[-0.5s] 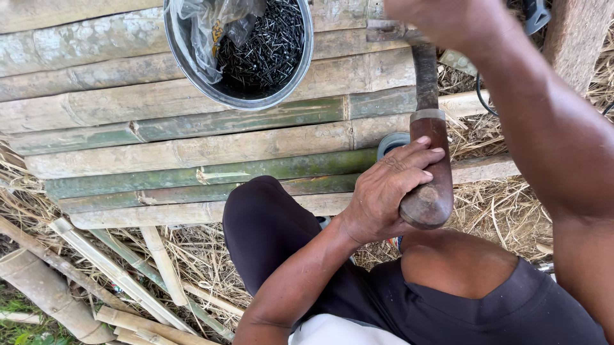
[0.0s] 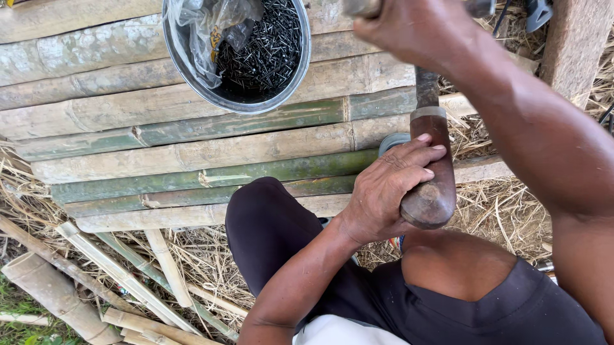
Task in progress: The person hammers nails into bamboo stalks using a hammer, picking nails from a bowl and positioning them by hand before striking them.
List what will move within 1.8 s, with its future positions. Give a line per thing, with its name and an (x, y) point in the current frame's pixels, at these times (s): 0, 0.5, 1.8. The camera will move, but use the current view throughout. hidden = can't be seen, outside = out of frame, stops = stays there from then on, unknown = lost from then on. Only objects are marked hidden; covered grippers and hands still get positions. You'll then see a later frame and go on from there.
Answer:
wooden-handled hammer: (413, 8) hidden (461, 88)

